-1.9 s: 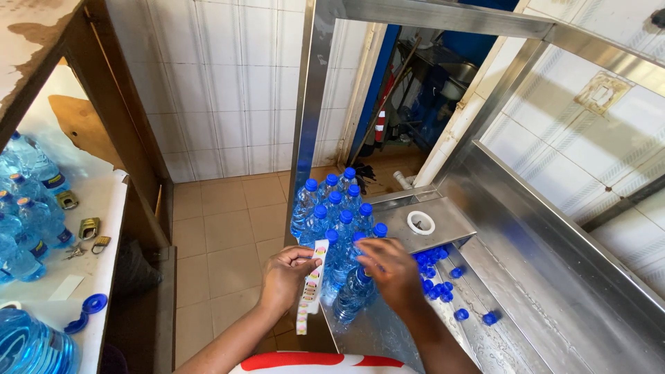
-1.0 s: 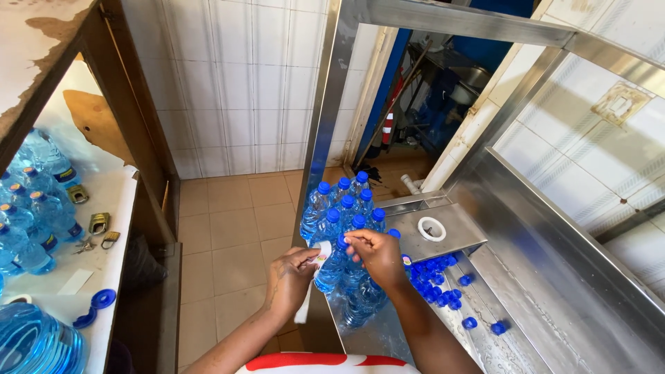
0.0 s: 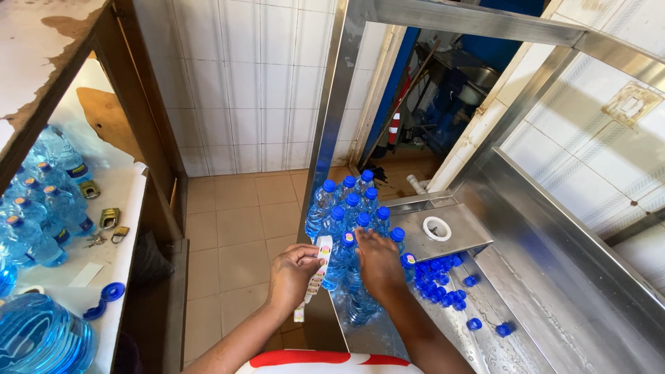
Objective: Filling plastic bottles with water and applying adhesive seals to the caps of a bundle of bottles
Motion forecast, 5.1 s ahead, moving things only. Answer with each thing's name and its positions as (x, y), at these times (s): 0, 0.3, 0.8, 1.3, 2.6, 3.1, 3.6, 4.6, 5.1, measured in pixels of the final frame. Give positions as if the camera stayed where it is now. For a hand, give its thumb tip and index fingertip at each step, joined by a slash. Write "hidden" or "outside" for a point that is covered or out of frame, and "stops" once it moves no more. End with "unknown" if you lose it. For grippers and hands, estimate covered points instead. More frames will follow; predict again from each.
small round seal sticker: hidden hidden (342, 247) (374, 240) hidden (376, 240) stops
small round seal sticker: hidden hidden hidden hidden (346, 251) (397, 230) stops
left hand: (323, 259)/(322, 254) (325, 261)/(327, 255) (330, 263)/(334, 256) (324, 260)/(327, 254) (332, 264)/(337, 257) (324, 259)/(323, 245) (327, 261)/(323, 246) (326, 260)/(332, 260) (321, 261)/(326, 257)
right hand: (360, 254)/(352, 232) (328, 265)/(326, 246) (349, 249)/(343, 244) (380, 251)/(373, 234) (353, 251)/(346, 249) (395, 243)/(397, 224) (395, 242)/(394, 227) (330, 256)/(325, 253) (370, 216)/(366, 211)

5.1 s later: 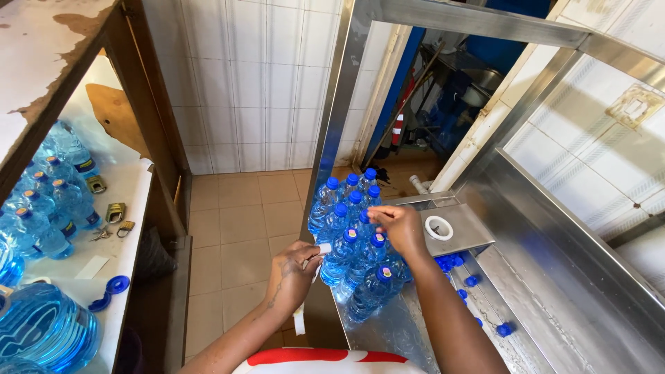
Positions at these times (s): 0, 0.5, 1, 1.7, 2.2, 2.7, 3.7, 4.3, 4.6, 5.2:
white sticker backing strip: (316, 266) (314, 265) (308, 265) (316, 252) (305, 232) (316, 230) (311, 236) (308, 231) (311, 232) (310, 227)
small round seal sticker: hidden hidden hidden hidden hidden hidden (327, 220) (351, 199) (350, 202) hidden
left hand: (323, 257)/(328, 253) (322, 256)/(327, 249) (316, 249)/(316, 239) (322, 260)/(328, 254) (310, 223)/(316, 221) (320, 226)/(324, 222) (326, 236)/(333, 228) (317, 222)/(323, 214) (320, 224)/(324, 218) (318, 209)/(325, 207)
right hand: (372, 214)/(368, 209) (379, 226)/(362, 207) (374, 225)/(365, 211) (326, 251)/(323, 247) (342, 238)/(354, 216) (348, 248)/(352, 225) (327, 220)/(325, 214) (354, 214)/(349, 193) (359, 226)/(349, 197) (316, 209)/(321, 193)

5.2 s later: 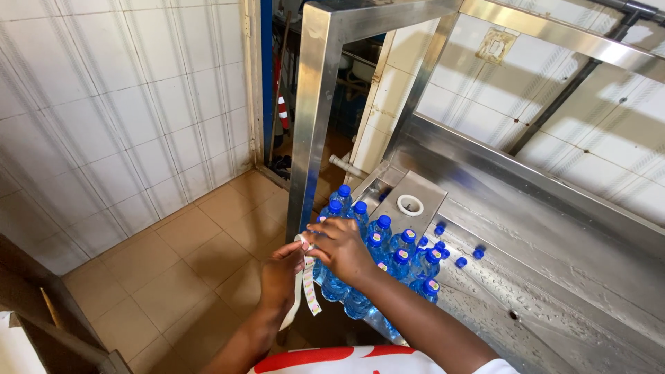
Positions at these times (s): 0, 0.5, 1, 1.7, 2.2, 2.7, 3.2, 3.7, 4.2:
white sticker backing strip: (309, 272) (309, 248) (304, 271) (302, 278) (313, 280) (312, 280) (315, 282) (310, 279) (320, 282)
small round seal sticker: hidden (316, 229) (335, 201) (337, 202) stops
small round seal sticker: hidden hidden hidden hidden hidden (332, 236) (354, 221) stops
left hand: (303, 248)/(305, 242) (313, 252)/(313, 241) (310, 252)/(309, 239) (307, 253)/(305, 240) (317, 248)/(320, 240) (322, 255)/(325, 246) (319, 257)/(318, 246) (316, 250)/(315, 238) (336, 255)/(334, 247)
right hand: (307, 252)/(305, 233) (326, 227)/(317, 224) (346, 215)/(333, 201) (354, 226)/(333, 202) (316, 256)/(313, 238) (339, 232)/(332, 232) (360, 234)/(351, 218) (374, 243)/(350, 225) (328, 255)/(327, 246)

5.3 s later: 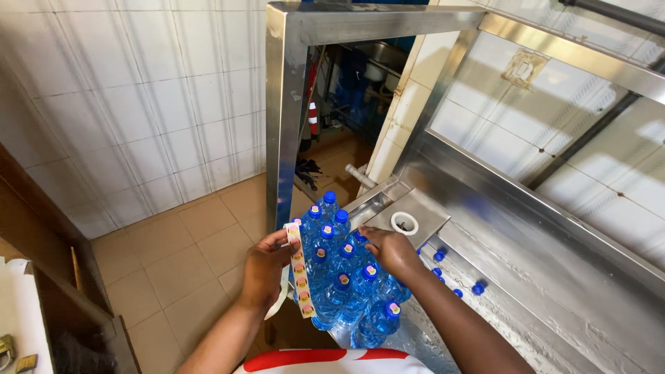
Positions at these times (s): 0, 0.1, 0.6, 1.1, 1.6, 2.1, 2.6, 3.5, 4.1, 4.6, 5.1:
white sticker backing strip: (299, 270) (303, 269) (313, 272) (303, 274) (299, 277) (301, 277) (308, 273) (299, 277) (298, 276) (272, 276) (272, 276)
small round seal sticker: hidden hidden hidden (321, 231) (342, 208) (341, 210) stops
small round seal sticker: hidden hidden hidden hidden hidden hidden hidden (299, 249) (306, 247) (337, 194) (333, 192)
left hand: (307, 244)/(302, 229) (311, 247)/(305, 228) (323, 254)/(317, 234) (310, 250)/(312, 240) (304, 258)/(302, 248) (306, 252)/(302, 237) (307, 255)/(303, 234) (300, 253)/(293, 240) (301, 254)/(297, 237) (279, 257)/(273, 237) (270, 254)/(271, 237)
right hand: (363, 245)/(355, 233) (363, 246)/(355, 235) (335, 238)/(331, 220) (326, 232)/(319, 229) (346, 218)/(338, 207) (349, 223)/(335, 214) (301, 251)/(297, 235) (297, 251)/(292, 249) (303, 240)/(299, 237) (342, 206)/(332, 190) (338, 207)/(327, 188)

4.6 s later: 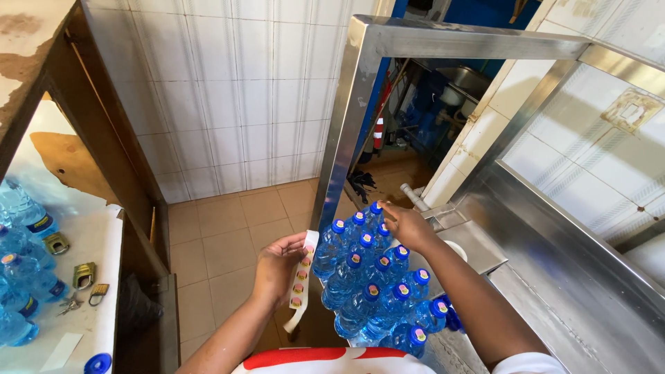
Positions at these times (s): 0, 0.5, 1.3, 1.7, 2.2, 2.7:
white sticker backing strip: (302, 270) (303, 270) (301, 271) (315, 280) (340, 338) outside
left hand: (313, 253)/(312, 234) (306, 249)/(310, 234) (309, 253)/(314, 238) (317, 280)/(317, 278) (353, 337)/(351, 337) outside
right hand: (385, 221)/(378, 202) (381, 221)/(374, 200) (396, 221)/(380, 203) (312, 278)/(321, 276) (353, 345)/(354, 347) outside

